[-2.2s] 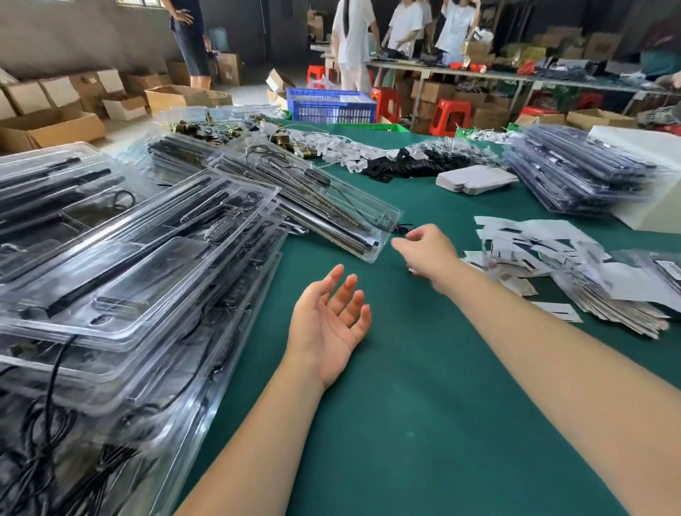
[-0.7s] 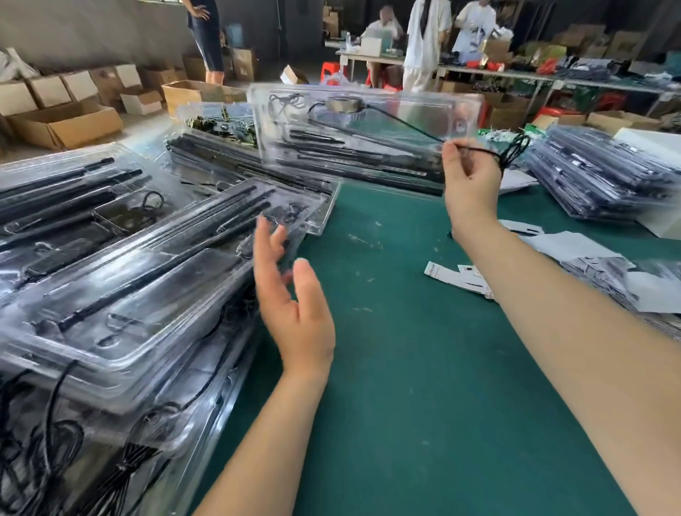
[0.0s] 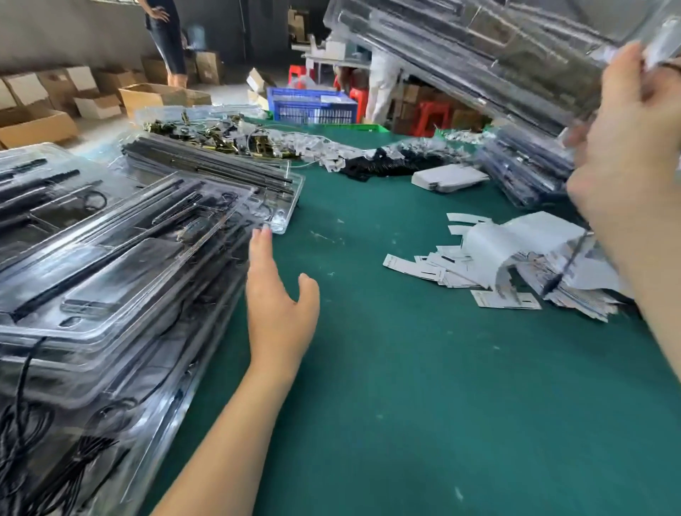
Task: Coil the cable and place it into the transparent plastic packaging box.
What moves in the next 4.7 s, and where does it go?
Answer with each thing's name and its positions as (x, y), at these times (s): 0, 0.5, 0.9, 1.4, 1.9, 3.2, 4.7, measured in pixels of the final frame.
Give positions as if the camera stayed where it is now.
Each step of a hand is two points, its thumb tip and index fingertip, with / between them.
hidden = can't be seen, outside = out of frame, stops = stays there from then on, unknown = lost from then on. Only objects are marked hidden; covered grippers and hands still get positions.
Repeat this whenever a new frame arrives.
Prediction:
transparent plastic packaging box with black rods: (495, 53) (371, 232) (338, 243) (372, 273) (383, 292) (363, 294) (363, 293)
black USB cable: (499, 231) (528, 326) (460, 347) (438, 396) (423, 436) (455, 389) (423, 427)
left hand: (305, 276)/(269, 231) (360, 285)/(364, 288) (344, 288)/(329, 273) (350, 307)/(345, 291) (354, 318)/(355, 309) (357, 322)/(378, 307) (354, 323)/(379, 308)
right hand: (632, 44)/(619, 101) (457, 274)/(446, 288) (386, 309)/(380, 305) (461, 290)/(455, 297) (421, 306)/(414, 308) (461, 389)/(457, 390) (433, 421)/(406, 409)

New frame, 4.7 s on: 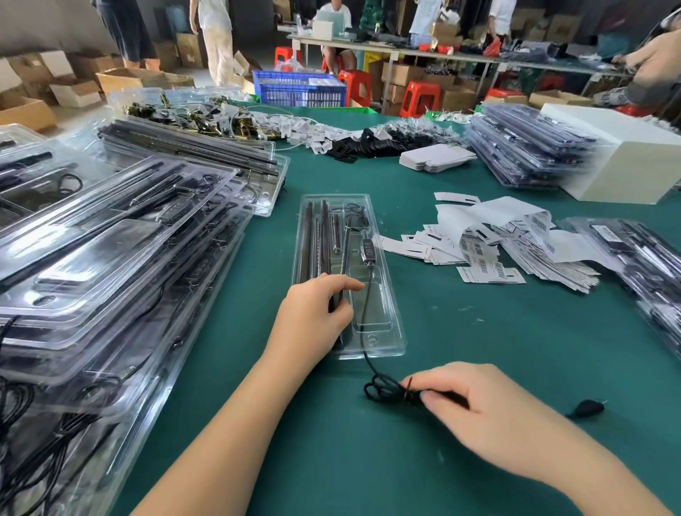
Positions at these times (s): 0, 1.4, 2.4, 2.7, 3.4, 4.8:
transparent plastic packaging box with black rods: (343, 266) (345, 269) (338, 250) stops
black USB cable: (404, 394) (503, 290) (400, 203) (389, 235) (371, 224) (397, 221)
left hand: (339, 300)/(363, 284) (337, 299)/(358, 281) (398, 209)/(401, 211) (399, 219)/(411, 220) (386, 215)/(395, 219) (403, 224)/(409, 225)
right hand: (414, 389)/(387, 377) (527, 289)/(508, 286) (438, 192)/(439, 173) (446, 254)/(434, 255) (376, 261)/(384, 276) (396, 200)/(385, 220)

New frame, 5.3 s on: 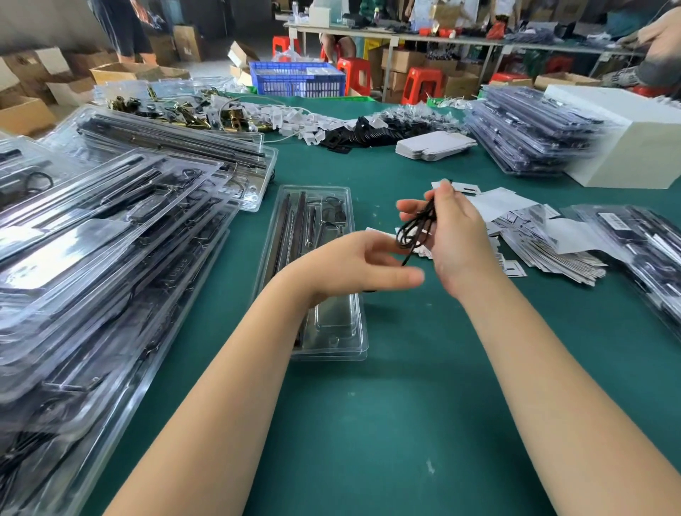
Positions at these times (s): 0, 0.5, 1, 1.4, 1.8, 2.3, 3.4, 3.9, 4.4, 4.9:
transparent plastic packaging box with black rods: (309, 245) (309, 245) (309, 245) (309, 245) (309, 245) (313, 270) (307, 269) (302, 268) stops
black USB cable: (418, 227) (438, 260) (399, 300) (396, 309) (397, 314) (395, 312) (368, 309) (346, 315) (346, 306) (345, 302)
left hand: (417, 282)/(416, 263) (372, 291)/(387, 291) (376, 302)/(369, 291) (374, 300)/(363, 282) (320, 275)/(325, 266) (349, 360)/(342, 298) (320, 312)/(326, 298) (320, 311)/(325, 297) (325, 335)/(347, 324) (335, 352)/(352, 341)
right hand: (441, 183)/(424, 198) (417, 219)/(414, 239) (370, 261)/(373, 284) (371, 270)/(375, 294) (367, 277)/(371, 299) (364, 280)/(369, 298) (341, 276)/(348, 296) (333, 276)/(355, 289) (335, 284)/(351, 292) (335, 284)/(356, 284)

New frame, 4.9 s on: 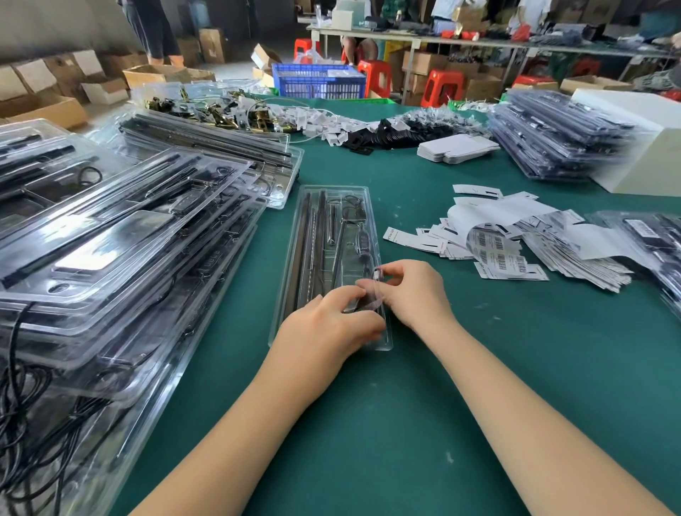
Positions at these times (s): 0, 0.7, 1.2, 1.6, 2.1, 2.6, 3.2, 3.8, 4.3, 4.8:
black USB cable: (368, 298) (365, 294) (358, 298) (357, 296) (359, 292) (358, 282) stops
left hand: (358, 345)/(374, 335) (355, 340)/(380, 336) (377, 386)/(380, 359) (396, 424)/(362, 362) (396, 366)/(375, 330) (393, 360)/(385, 303) (398, 366)/(384, 303) (396, 368)/(381, 313) (395, 366)/(383, 320) (397, 364)/(387, 312)
right hand: (358, 280)/(378, 281) (364, 291)/(377, 272) (363, 297)/(373, 279) (364, 295)/(375, 283) (369, 291)/(373, 281) (369, 287)/(371, 278) (375, 291)/(372, 286) (365, 285)/(359, 276) (360, 293)/(362, 298) (365, 294)/(370, 307)

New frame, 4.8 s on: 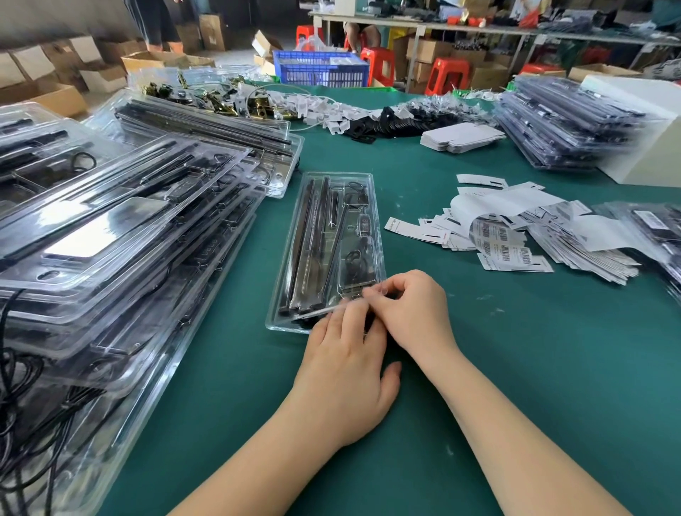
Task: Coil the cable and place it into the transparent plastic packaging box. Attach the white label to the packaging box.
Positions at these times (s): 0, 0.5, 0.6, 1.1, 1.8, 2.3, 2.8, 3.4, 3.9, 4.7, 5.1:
transparent plastic packaging box with black rods: (330, 247) (330, 246) (330, 247) (332, 248) (331, 247) (345, 228) (361, 213) stops
black USB cable: (356, 269) (355, 271) (353, 272) (358, 272) (357, 272) (366, 255) (373, 237) (371, 225) hidden hidden hidden
white label card: hidden hidden hidden hidden (412, 229) (422, 241) (400, 253) (386, 246) (385, 236) stops
left hand: (397, 357)/(388, 304) (398, 358)/(381, 293) (400, 357)/(375, 286) (393, 339)/(372, 284) (383, 328)/(370, 284) (385, 301)/(378, 271) (387, 283)/(387, 256) (388, 283)/(380, 273) (387, 283)/(378, 273) (386, 286)/(379, 266) (393, 282)/(370, 293)
right hand: (365, 286)/(370, 299) (377, 281)/(369, 273) (372, 282)/(365, 271) (478, 244)/(491, 222) (425, 228)/(429, 225) (419, 240)/(429, 228) (396, 246)/(401, 240) (393, 234)/(395, 232) (390, 237)/(390, 225) (387, 242)/(379, 227) (387, 245)/(388, 231)

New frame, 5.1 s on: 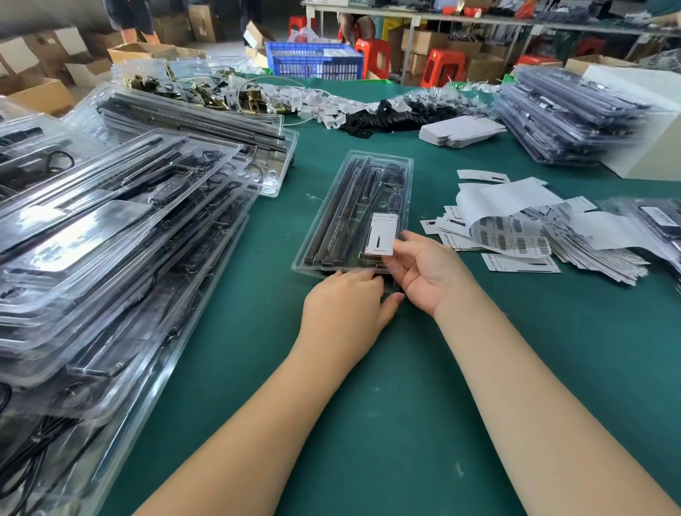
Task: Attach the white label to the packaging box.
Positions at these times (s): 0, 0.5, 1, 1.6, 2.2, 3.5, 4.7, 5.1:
left hand: (395, 287)/(371, 297) (374, 279)/(369, 248) (379, 282)/(373, 248) (384, 288)/(372, 253) (378, 282)/(364, 259) (395, 276)/(385, 278) (391, 284)/(390, 276) (387, 286)/(374, 285)
right hand: (387, 247)/(388, 231) (386, 251)/(395, 234) (411, 249)/(400, 250) (399, 247)/(396, 249) (397, 245)/(405, 227) (406, 222)/(410, 240) (385, 281)/(405, 262) (386, 279)/(405, 258)

